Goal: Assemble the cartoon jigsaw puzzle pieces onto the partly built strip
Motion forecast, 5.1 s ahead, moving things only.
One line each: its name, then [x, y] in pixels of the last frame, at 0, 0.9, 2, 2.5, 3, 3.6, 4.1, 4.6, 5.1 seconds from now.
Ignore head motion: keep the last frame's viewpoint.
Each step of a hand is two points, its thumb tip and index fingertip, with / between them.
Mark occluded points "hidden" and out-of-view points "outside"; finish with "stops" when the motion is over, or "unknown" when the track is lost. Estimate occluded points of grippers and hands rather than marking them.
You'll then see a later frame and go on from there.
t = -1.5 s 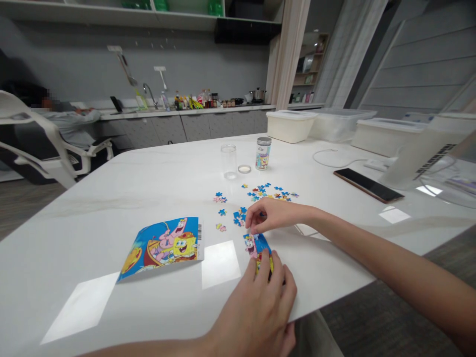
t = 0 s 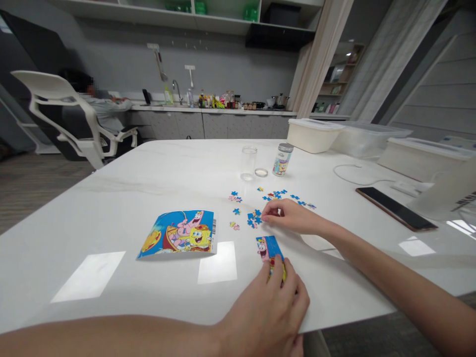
bunch of loose jigsaw pieces: [274, 198] [269, 204] [258, 202] [252, 203] stops
left hand: [302, 330]/[297, 277] [312, 321]/[283, 254] [259, 235]/[252, 228] [256, 227]/[246, 225] [255, 230]/[246, 232] [248, 232]/[246, 234] [257, 229]/[248, 227] [257, 230]/[245, 230] [257, 229]/[244, 226]
right hand: [262, 219]/[263, 223] [269, 208]/[271, 198] [253, 202]/[255, 187] [247, 197]/[246, 185] [247, 196]/[244, 187] [247, 195]/[243, 187] [247, 198]/[242, 190] stops

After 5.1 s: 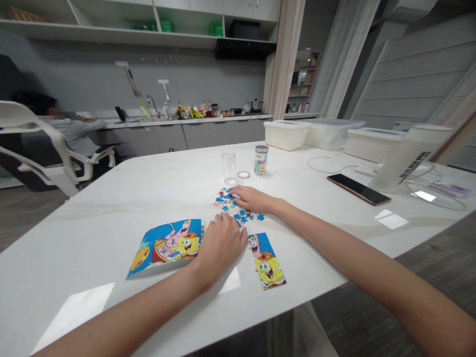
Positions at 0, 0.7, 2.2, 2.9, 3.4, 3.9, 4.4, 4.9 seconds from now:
left hand: [243, 228]/[232, 228] [242, 227]/[233, 227] [235, 219]/[227, 213] [235, 220]/[231, 215] stops

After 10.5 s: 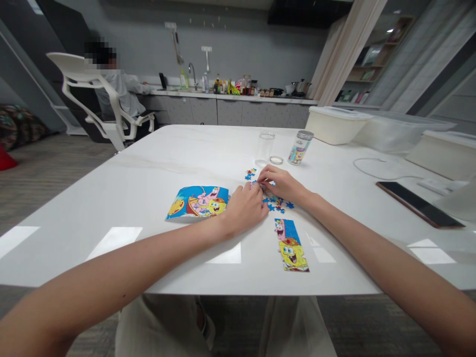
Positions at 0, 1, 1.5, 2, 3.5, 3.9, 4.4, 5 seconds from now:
blue jigsaw piece: hidden hidden hidden hidden [287, 201] [285, 201] [279, 198] [271, 196]
left hand: [266, 201]/[260, 194] [265, 202]/[255, 197] [264, 200]/[255, 197] [265, 199]/[253, 200] [247, 226]/[248, 238] [248, 228]/[249, 239] [276, 206]/[274, 202] [271, 188]/[272, 195]
right hand: [264, 182]/[259, 185] [267, 184]/[258, 186] [267, 182]/[257, 184] [289, 173]/[274, 173] [291, 207]/[286, 200] [290, 210]/[292, 204] [279, 196]/[277, 196] [279, 201]/[276, 195]

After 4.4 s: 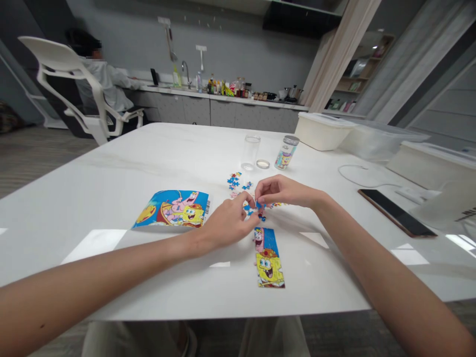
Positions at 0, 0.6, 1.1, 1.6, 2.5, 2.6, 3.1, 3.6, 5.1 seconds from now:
blue jigsaw piece: [259, 206] [251, 204] [253, 204] [257, 225] [253, 230] stops
left hand: [256, 215]/[254, 210] [251, 195]/[253, 203] [252, 200]/[252, 203] [254, 220]/[255, 223] [251, 228]/[249, 228] [252, 228]/[251, 227] [253, 228]/[250, 228] [253, 230]/[249, 230] [245, 216]/[256, 215]
right hand: [258, 204]/[257, 204] [258, 210]/[256, 203] [255, 206]/[254, 201] [265, 229]/[266, 225] [267, 245]/[268, 233] [268, 244]/[268, 233] [269, 243]/[268, 232] [269, 243]/[269, 231] [264, 207]/[261, 203]

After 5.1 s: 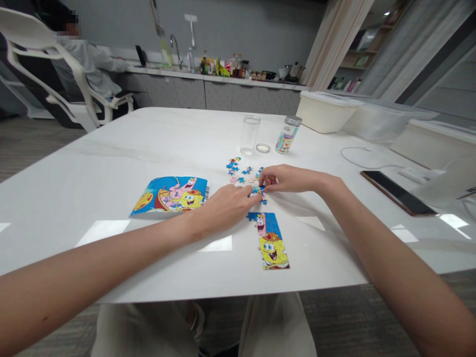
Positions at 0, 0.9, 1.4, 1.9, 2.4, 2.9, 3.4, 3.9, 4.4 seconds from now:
multicolored jigsaw piece: [262, 186] [258, 179] [258, 177] [257, 175] [258, 175] stops
left hand: [246, 201]/[256, 200] [248, 201]/[253, 197] [249, 201]/[252, 199] [247, 201]/[252, 200] [249, 202]/[253, 198] [243, 198]/[255, 178] [243, 198]/[258, 174] stops
right hand: [265, 191]/[261, 188] [259, 180]/[260, 180] [259, 177]/[259, 173] [259, 174]/[258, 171] [258, 176]/[257, 171] [260, 176]/[256, 170] [263, 182]/[257, 170] [263, 181]/[256, 169] [260, 174]/[256, 168]

